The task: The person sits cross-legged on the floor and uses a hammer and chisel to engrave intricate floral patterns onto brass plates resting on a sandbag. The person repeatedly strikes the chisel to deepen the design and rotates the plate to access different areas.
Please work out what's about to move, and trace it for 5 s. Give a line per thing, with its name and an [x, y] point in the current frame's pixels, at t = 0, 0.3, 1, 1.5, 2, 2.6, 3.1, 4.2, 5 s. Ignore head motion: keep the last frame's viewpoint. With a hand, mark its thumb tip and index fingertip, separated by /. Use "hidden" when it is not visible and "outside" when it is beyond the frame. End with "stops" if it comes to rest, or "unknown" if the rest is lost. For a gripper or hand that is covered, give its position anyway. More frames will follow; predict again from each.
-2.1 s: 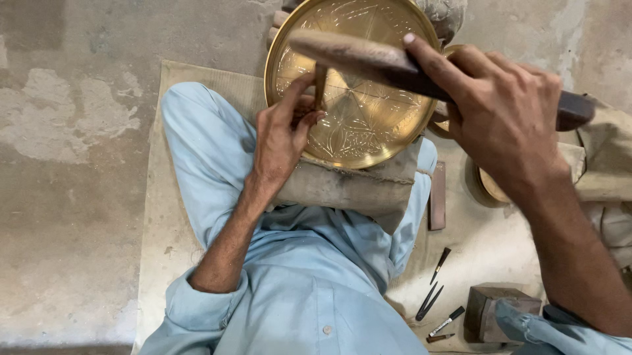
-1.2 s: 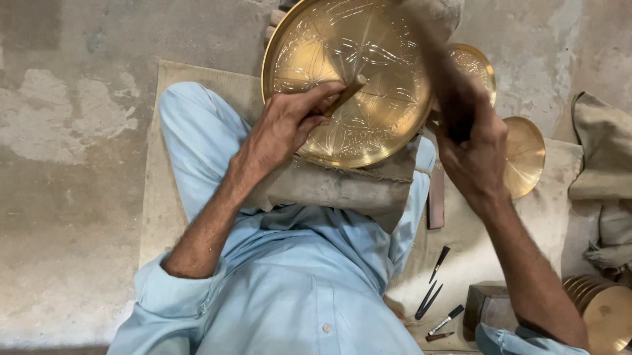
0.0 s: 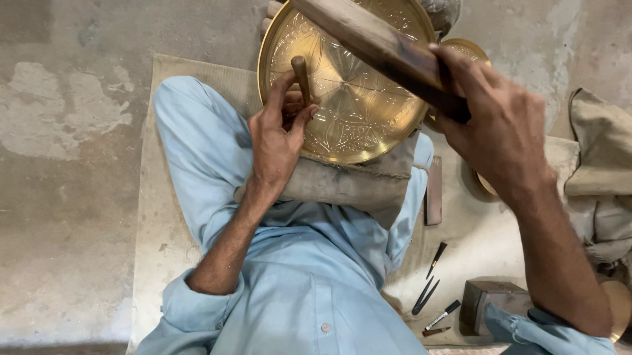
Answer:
small metal chisel: [303, 82] [303, 83] [302, 83] [309, 85] [319, 89] [343, 99] [358, 124] [360, 115] [335, 92]
wooden stick mallet: [405, 61] [381, 47] [407, 31] [416, 62] [428, 75] [424, 90] [438, 142] [479, 123] [454, 82]
left hand: [314, 105]/[299, 73] [314, 105]/[298, 72] [316, 106]/[300, 78] [319, 110]/[304, 76] [323, 112]/[314, 74] [330, 124]/[342, 86] [329, 132]/[362, 107] [329, 125]/[359, 97] [324, 118]/[332, 82]
right hand: [428, 111]/[440, 47] [427, 88]/[403, 30] [432, 70]/[416, 1] [440, 79]/[413, 32] [443, 91]/[425, 39] [452, 127]/[460, 75] [435, 173]/[463, 143] [443, 166]/[474, 127] [451, 121]/[451, 78]

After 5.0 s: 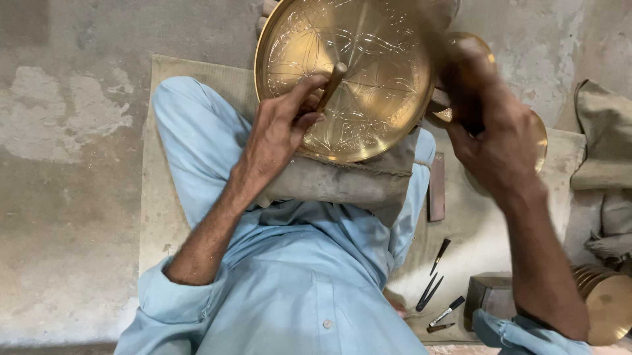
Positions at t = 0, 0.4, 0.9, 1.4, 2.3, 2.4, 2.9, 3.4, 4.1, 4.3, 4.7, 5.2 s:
small metal chisel: [331, 88] [302, 90] [325, 91] [337, 95] [292, 100] [292, 100] [294, 102] [306, 99] [309, 92] [313, 92] [315, 90] [329, 97]
wooden stick mallet: [454, 74] [433, 65] [434, 82] [451, 70] [417, 63] [387, 53] [374, 47] [408, 53] [446, 75] [431, 54] [438, 78] [440, 89]
left hand: [320, 114]/[327, 78] [311, 112]/[297, 81] [324, 120]/[318, 82] [322, 123]/[327, 81] [312, 116]/[291, 100] [311, 117]/[289, 98] [314, 120]/[288, 95] [317, 121]/[297, 94] [320, 117]/[304, 81] [320, 117]/[307, 81] [321, 118]/[309, 78] [325, 124]/[325, 86]
right hand: [452, 114]/[451, 71] [454, 80]/[429, 30] [445, 111]/[435, 56] [463, 121]/[463, 61] [419, 91]/[395, 27] [422, 91]/[386, 29] [425, 79]/[388, 31] [437, 99]/[418, 36] [458, 94]/[433, 44] [447, 97]/[432, 38] [453, 100]/[440, 47] [457, 107]/[442, 58]

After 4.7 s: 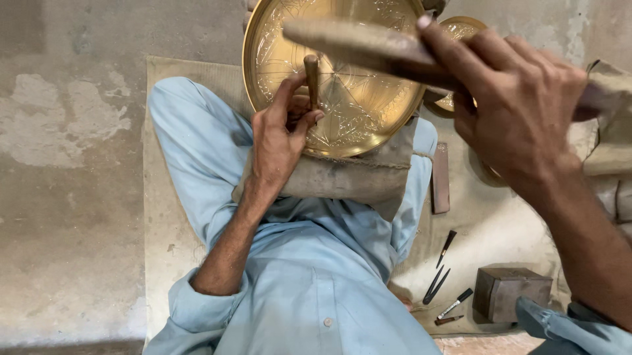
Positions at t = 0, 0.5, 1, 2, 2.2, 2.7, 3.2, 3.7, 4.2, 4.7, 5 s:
small metal chisel: [313, 83] [328, 90] [350, 103] [295, 92] [293, 94] [293, 93] [296, 94] [319, 89] [329, 91] [357, 104] [363, 111]
wooden stick mallet: [439, 64] [442, 75] [434, 108] [415, 36] [417, 44] [417, 49] [421, 54] [451, 78] [443, 77] [439, 104] [434, 132]
left hand: [321, 111]/[306, 71] [325, 117]/[323, 78] [328, 125]/[346, 87] [312, 110]/[286, 84] [310, 111]/[289, 90] [314, 110]/[290, 88] [316, 112]/[293, 92] [327, 118]/[312, 77] [327, 119]/[322, 79] [337, 128]/[355, 89] [340, 131]/[365, 94]
right hand: [456, 87]/[440, 32] [460, 94]/[443, 43] [458, 139]/[460, 92] [441, 68]/[422, 1] [426, 60]/[393, 12] [418, 60]/[390, 21] [419, 67]/[391, 26] [465, 91]/[432, 48] [460, 97]/[449, 55] [460, 134]/[467, 90] [452, 164]/[469, 121]

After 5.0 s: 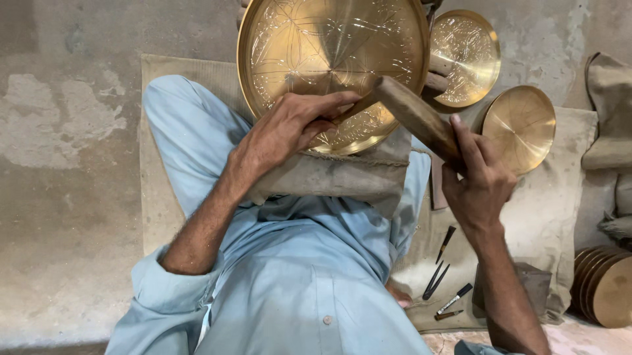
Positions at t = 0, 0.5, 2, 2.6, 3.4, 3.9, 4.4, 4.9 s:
small metal chisel: [357, 107] [358, 115] [352, 103] [316, 93] [297, 92] [236, 76] [267, 67] [271, 67]
wooden stick mallet: [432, 128] [472, 136] [467, 114] [441, 85] [435, 62] [456, 45] [450, 61] [381, 39]
left hand: [333, 128]/[358, 90] [336, 129]/[361, 96] [330, 124]/[350, 80] [319, 115]/[311, 75] [307, 111]/[286, 78] [268, 101]/[228, 67] [292, 97]/[255, 57] [291, 91]/[262, 56]
right hand: [451, 161]/[467, 116] [456, 156]/[490, 127] [457, 144]/[464, 102] [463, 99]/[450, 44] [458, 81]/[421, 29] [417, 79]/[440, 53] [418, 110]/[449, 85] [417, 82]/[397, 8]

